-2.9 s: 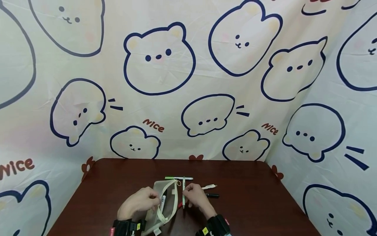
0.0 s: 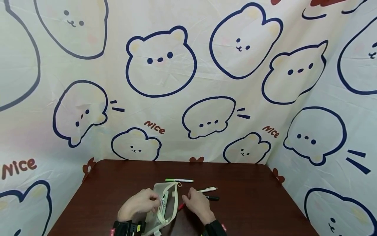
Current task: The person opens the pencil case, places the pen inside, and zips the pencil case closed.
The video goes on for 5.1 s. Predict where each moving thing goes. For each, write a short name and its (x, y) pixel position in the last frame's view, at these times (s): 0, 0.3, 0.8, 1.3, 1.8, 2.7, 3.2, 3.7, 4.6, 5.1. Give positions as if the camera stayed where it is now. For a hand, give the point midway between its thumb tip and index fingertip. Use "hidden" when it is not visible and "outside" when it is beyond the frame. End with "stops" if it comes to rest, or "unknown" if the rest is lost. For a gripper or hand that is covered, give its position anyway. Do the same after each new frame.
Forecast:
red pen: (182, 206) (182, 207) (189, 216) (188, 215) (181, 206) (173, 203) (168, 204) stops
right hand: (192, 199) (190, 201) (191, 202) (192, 202) (186, 192) (182, 192) (179, 193) (184, 195) (199, 195) (206, 194)

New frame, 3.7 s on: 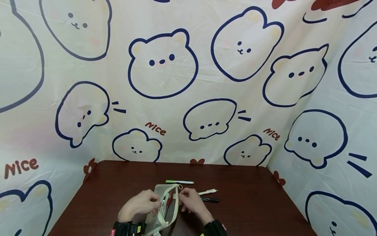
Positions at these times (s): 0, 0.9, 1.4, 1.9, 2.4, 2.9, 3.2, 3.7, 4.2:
black marker pen: (207, 200) (207, 200) (207, 200) (197, 198) (197, 197) (198, 194) (195, 197) (190, 203) (186, 208)
right hand: (185, 196) (199, 197) (207, 196) (207, 197) (208, 198) (203, 197) (200, 195) (195, 198) (189, 200)

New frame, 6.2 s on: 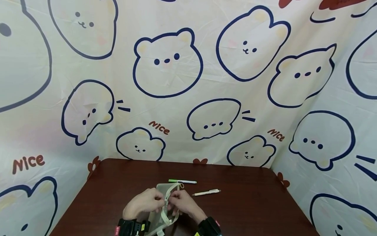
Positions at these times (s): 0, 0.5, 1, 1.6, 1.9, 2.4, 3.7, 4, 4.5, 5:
cream click pen: (206, 193) (206, 193) (206, 193) (206, 193) (206, 193) (196, 196) (197, 199) (196, 204) (191, 205) (180, 209)
right hand: (174, 200) (184, 198) (196, 196) (208, 192) (208, 191) (208, 192) (205, 196) (200, 197) (196, 199) (186, 200)

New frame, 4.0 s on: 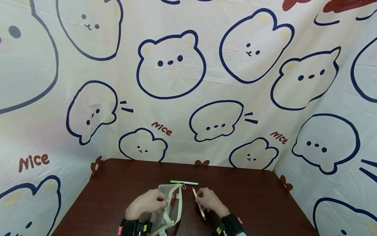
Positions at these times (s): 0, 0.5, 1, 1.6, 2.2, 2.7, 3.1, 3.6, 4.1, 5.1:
cream click pen: (199, 204) (194, 205) (184, 209) (177, 210) hidden hidden hidden hidden hidden hidden
right hand: (202, 199) (198, 200) (187, 202) (180, 199) (175, 199) (177, 199) (185, 192) (192, 185) (197, 184) (192, 182)

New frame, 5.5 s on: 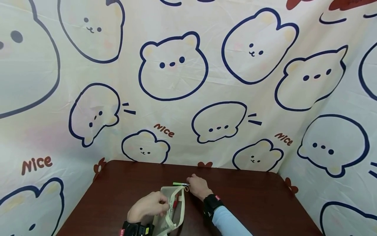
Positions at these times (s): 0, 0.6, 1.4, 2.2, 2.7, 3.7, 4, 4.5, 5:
white marker with green cap: (184, 184) (186, 185) (190, 186) (191, 197) (191, 203) (179, 207) (175, 210) hidden hidden
right hand: (195, 185) (196, 186) (198, 188) (198, 198) (197, 205) (184, 206) (180, 204) (186, 199) (195, 188)

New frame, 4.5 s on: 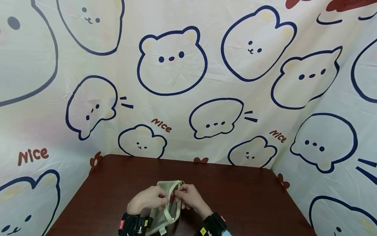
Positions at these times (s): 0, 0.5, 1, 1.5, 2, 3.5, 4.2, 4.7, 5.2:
left hand: (171, 203) (172, 206) (177, 208) (181, 189) (183, 181) (183, 186) stops
right hand: (183, 193) (191, 183) (190, 185) (190, 183) (189, 184) (189, 190) (190, 192) (191, 194) (190, 199)

